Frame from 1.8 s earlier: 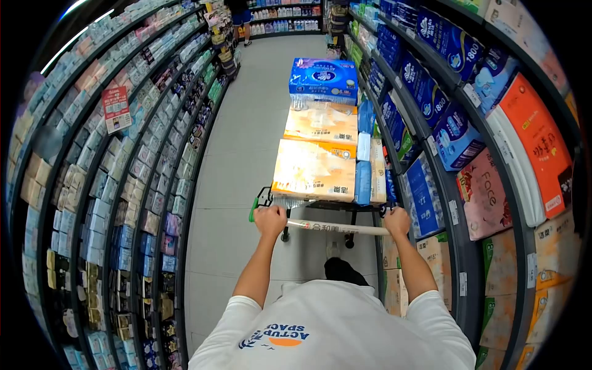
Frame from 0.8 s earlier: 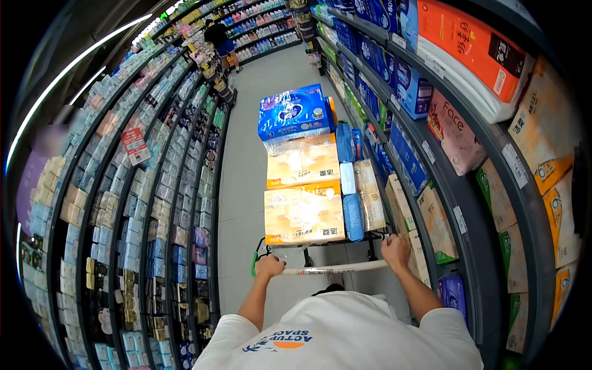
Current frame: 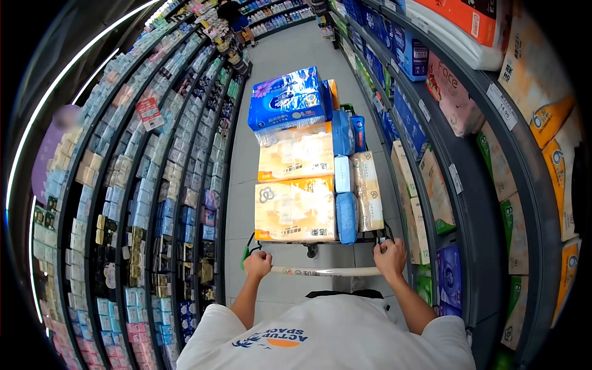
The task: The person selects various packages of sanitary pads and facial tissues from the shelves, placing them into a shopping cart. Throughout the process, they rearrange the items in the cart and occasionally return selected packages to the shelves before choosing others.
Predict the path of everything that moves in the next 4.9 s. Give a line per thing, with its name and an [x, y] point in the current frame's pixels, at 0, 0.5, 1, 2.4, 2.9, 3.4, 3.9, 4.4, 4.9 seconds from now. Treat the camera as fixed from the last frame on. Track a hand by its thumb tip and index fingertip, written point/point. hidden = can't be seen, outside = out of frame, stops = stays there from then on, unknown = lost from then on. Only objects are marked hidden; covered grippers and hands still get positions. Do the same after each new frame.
shopping cart with green trim: [313, 187] [307, 209] [303, 234] outside stops
blue Vinda tissue pack with purple flower: [288, 100] [288, 100] [288, 100] [355, 334] outside hidden hidden hidden hidden
left hand: [269, 253]/[266, 256] [266, 279]/[265, 286] [268, 299]/[269, 305] outside unknown
right hand: [379, 244]/[383, 247] [379, 229]/[383, 225] [285, 163]/[289, 172] outside unknown

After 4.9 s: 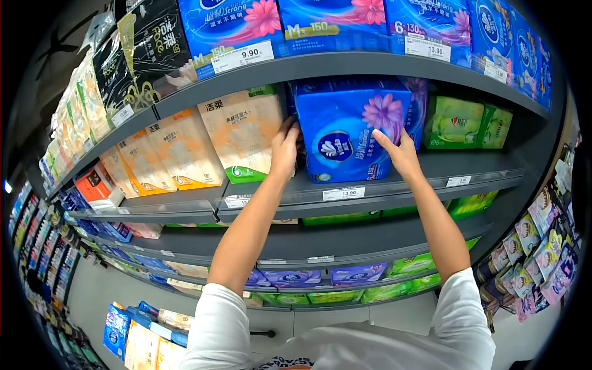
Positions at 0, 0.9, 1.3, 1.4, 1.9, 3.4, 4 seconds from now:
shopping cart with green trim: [159, 344] [159, 344] [159, 344] [159, 344] [159, 344] [158, 368] outside
blue Vinda tissue pack with purple flower: [352, 131] [331, 130] [334, 128] [333, 126] [304, 138] hidden hidden
left hand: [300, 123]/[298, 114] [300, 125]/[290, 119] [313, 156]/[298, 128] [300, 169]/[292, 147] [190, 364]/[180, 361] outside outside
right hand: [376, 132]/[388, 122] [353, 162]/[366, 134] [352, 153]/[368, 137] [348, 153]/[368, 139] [243, 252]/[237, 245] outside [217, 345]/[208, 341]

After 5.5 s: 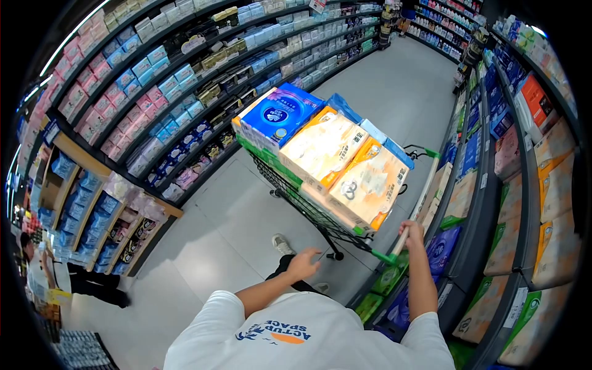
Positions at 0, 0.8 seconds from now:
shopping cart with green trim: [328, 176] [335, 190]
left hand: [318, 261]/[319, 249] [222, 242]/[227, 248]
right hand: [405, 218]/[405, 219] [341, 254]/[350, 249]

